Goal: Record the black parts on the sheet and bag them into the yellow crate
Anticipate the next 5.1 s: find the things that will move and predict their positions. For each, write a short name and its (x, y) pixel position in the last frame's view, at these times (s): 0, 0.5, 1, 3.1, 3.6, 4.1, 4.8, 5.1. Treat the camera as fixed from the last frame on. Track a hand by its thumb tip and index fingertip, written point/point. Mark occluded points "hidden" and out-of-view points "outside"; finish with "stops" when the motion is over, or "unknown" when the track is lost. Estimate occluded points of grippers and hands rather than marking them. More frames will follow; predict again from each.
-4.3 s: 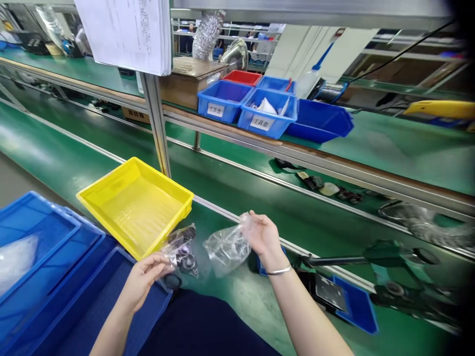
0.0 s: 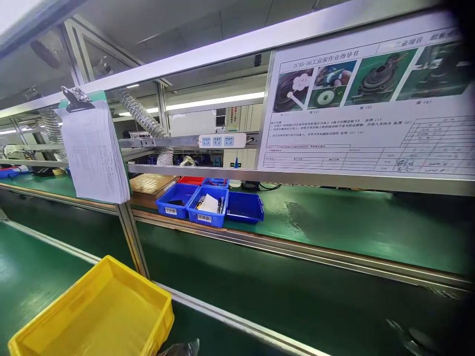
white paper slip: (210, 204) (210, 204) (209, 202) hidden hidden outside outside outside
black pen with blue end: hidden hidden hidden hidden hidden (207, 205) outside outside

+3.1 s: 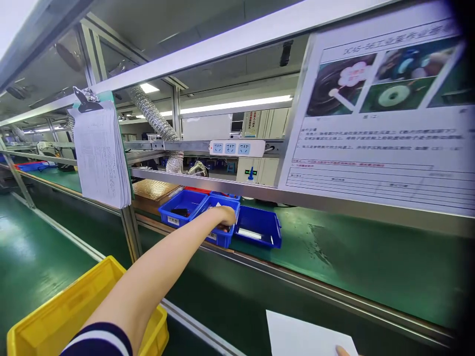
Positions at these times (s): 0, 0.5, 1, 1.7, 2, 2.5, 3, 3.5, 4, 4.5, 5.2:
black pen with blue end: hidden hidden (202, 215) outside outside stops
left hand: (235, 224)/(232, 229) (234, 212)/(231, 217) (214, 211)/(216, 215) outside outside outside outside outside outside outside outside

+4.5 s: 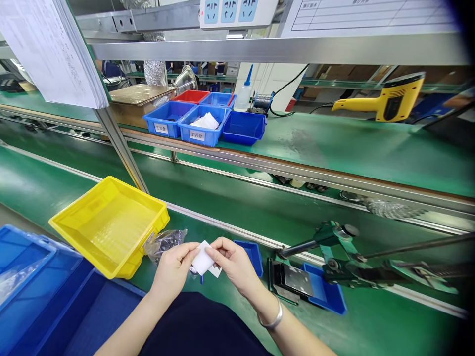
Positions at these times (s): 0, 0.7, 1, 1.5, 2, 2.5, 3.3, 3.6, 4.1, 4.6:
white paper slip: (203, 258) (201, 255) (201, 243) (199, 244) (198, 250) (200, 247) (192, 251) (180, 253) (185, 255) (188, 248)
left hand: (197, 250)/(204, 247) (197, 242)/(200, 239) (209, 251)/(204, 238) (208, 253)/(203, 241) (210, 260)/(203, 247) (203, 257)/(197, 251) (187, 267)/(186, 257) (178, 271)/(176, 262) (176, 269)/(179, 260) (180, 269)/(180, 246)
right hand: (206, 250)/(210, 254) (206, 243)/(210, 251) (208, 237)/(210, 244) (206, 239)/(208, 246) (205, 248)/(207, 250) (209, 247)/(211, 247) (185, 265)/(194, 246) (186, 263)/(194, 245) (189, 257)/(186, 237) (188, 248)/(188, 233)

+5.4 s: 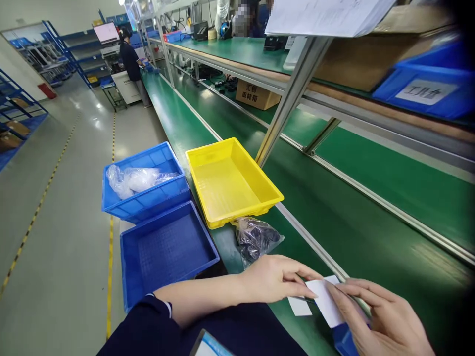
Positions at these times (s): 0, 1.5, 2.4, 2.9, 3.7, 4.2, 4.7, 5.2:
white paper slip: (329, 300) (340, 314) (464, 349) hidden hidden hidden hidden hidden
torn-off white paper piece: hidden (311, 292) (443, 161) outside outside stops
green clipboard with printed sheets: (327, 12) (327, 12) (327, 12) (327, 12) (327, 12) outside outside outside
left hand: (324, 303)/(324, 279) (349, 284)/(322, 281) (447, 157)/(404, 137) outside (425, 32)/(382, 0) outside (319, 89)/(343, 74) (310, 339)/(316, 332)
right hand: (332, 291)/(335, 288) (363, 301)/(351, 312) outside unknown

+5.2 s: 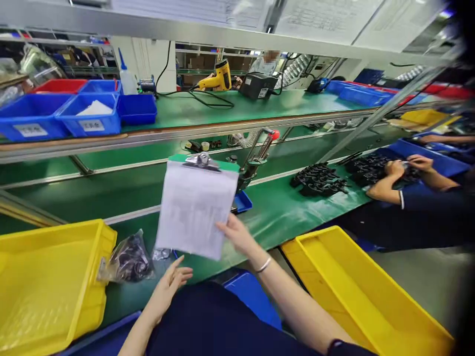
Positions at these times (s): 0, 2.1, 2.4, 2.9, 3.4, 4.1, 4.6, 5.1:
small clear bag with a black ring: (161, 254) (164, 256) (173, 238) (190, 236) stops
white paper slip: hidden (198, 253) (198, 253) (201, 259) (213, 271) hidden hidden hidden
black pen with blue end: hidden (177, 249) (183, 232) (223, 232) (261, 237) (258, 221) (244, 233) (245, 234)
green clipboard with printed sheets: (197, 208) (241, 251) stops
right hand: (217, 224)/(214, 214) (171, 255)/(173, 252) (184, 242)/(185, 238) (225, 236)/(226, 235) (257, 237)/(258, 229) (256, 220)/(246, 224) (232, 228)/(234, 234) (231, 231)/(231, 233)

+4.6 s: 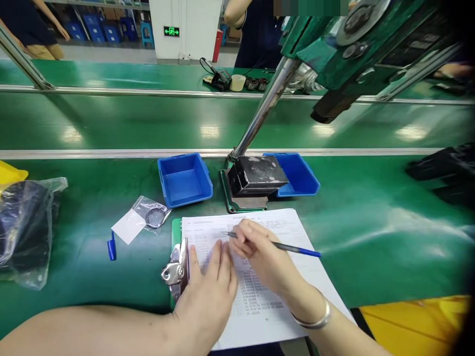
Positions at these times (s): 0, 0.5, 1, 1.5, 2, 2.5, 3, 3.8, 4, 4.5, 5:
black pen with blue end: (276, 245) (273, 244) (265, 239) (260, 246) (253, 255) (254, 254) (252, 254) (253, 253) (257, 254) (255, 253) (268, 249)
left hand: (229, 289)/(234, 262) (230, 286)/(232, 258) (230, 287)/(227, 262) (223, 287)/(223, 258) (219, 287)/(221, 258) (220, 286)/(220, 259) (219, 287)/(222, 258) (218, 287)/(222, 259) (219, 286)/(222, 258) (218, 288)/(221, 259) (219, 292)/(220, 261)
right hand: (243, 223)/(246, 241) (237, 229)/(236, 234) (231, 232)/(235, 237) (225, 236)/(230, 243) (220, 240)/(225, 248) (219, 239)/(225, 248) (219, 238)/(226, 247) (222, 239)/(229, 248) (222, 239)/(229, 248) (223, 238)/(230, 246) (230, 234)/(237, 243)

